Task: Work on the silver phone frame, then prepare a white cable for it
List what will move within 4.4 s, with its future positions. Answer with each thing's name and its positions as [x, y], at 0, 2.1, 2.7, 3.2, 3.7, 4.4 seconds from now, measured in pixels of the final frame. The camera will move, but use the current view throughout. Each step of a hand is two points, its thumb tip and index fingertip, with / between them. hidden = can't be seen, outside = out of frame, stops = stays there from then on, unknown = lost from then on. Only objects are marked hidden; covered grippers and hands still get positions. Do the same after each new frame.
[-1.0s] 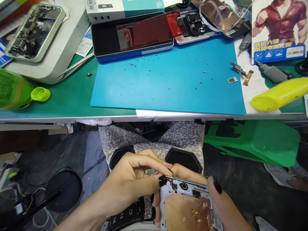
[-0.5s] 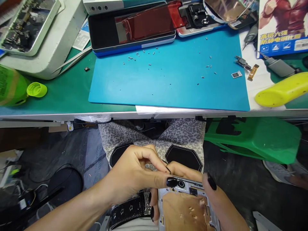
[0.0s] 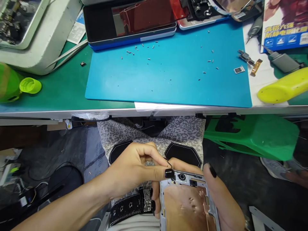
silver phone frame with copper foil: [187, 203] [192, 201] [192, 198] [192, 199] stops
left hand: [175, 174]/[171, 171] [170, 177]/[178, 179] [160, 158]/[163, 168] [159, 160]/[168, 165] [162, 178]/[171, 172] [149, 161]/[155, 169]
right hand: [192, 159]/[162, 171] [200, 154]/[166, 166] [202, 152]/[166, 169] unknown

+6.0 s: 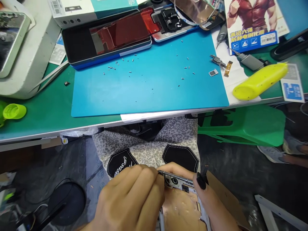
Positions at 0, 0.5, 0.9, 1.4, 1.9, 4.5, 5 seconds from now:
silver phone frame with copper foil: [181, 205] [181, 204] [180, 203] [180, 203] [180, 203] [177, 201] [175, 199]
left hand: [155, 184]/[163, 184] [149, 176]/[157, 180] [151, 179]/[161, 178] [154, 175]/[159, 175] [154, 179]/[161, 181] [156, 179]/[166, 174] [148, 166]/[154, 167]

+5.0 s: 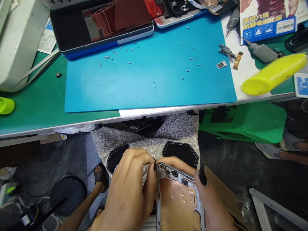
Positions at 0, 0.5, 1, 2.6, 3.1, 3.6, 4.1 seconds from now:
silver phone frame with copper foil: [178, 200] [180, 200] [183, 199] [180, 199] [186, 194] hidden hidden
left hand: [149, 165]/[155, 166] [162, 163]/[172, 162] [155, 171]/[165, 170] [160, 171]/[167, 168] [153, 170]/[157, 178] outside/[158, 187] unknown
right hand: [191, 164]/[158, 161] [190, 150]/[161, 174] [198, 155]/[168, 163] [189, 157]/[161, 162] [211, 144]/[174, 149] unknown

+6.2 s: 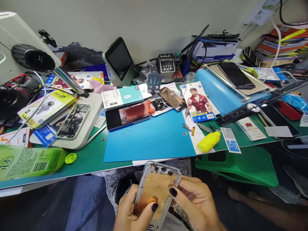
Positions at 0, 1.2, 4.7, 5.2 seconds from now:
silver phone frame with copper foil: [157, 192] [148, 146] [144, 148] [144, 148]
left hand: [152, 196]/[149, 192] [141, 161]/[143, 138] unknown
right hand: [170, 187]/[160, 191] [176, 180]/[166, 180] [186, 126]/[183, 126] [178, 102]/[179, 103]

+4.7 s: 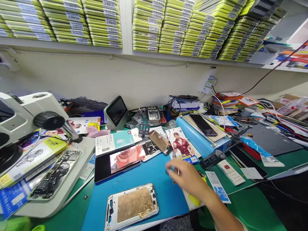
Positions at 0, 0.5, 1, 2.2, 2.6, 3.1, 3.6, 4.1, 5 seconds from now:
thin white cable loop: [160, 141] [158, 141] [156, 151] outside outside outside outside outside outside
right hand: [170, 173]/[167, 173] [162, 147]/[163, 147] [162, 160]/[162, 165] outside outside outside outside outside outside

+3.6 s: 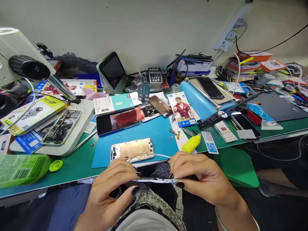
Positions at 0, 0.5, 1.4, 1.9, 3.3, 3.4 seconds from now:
thin white cable loop: [154, 179] [160, 181] [157, 174] [155, 186] [154, 181] [153, 179]
left hand: [133, 185]/[140, 181] [146, 183]/[151, 183] [132, 181]/[136, 182] [154, 194]/[157, 179] [129, 181]/[134, 181] [128, 178]/[133, 177]
right hand: [176, 182]/[172, 184] [170, 181]/[172, 186] [178, 175]/[178, 174] [171, 177]/[169, 181] [173, 184]/[176, 189] [171, 185]/[174, 189]

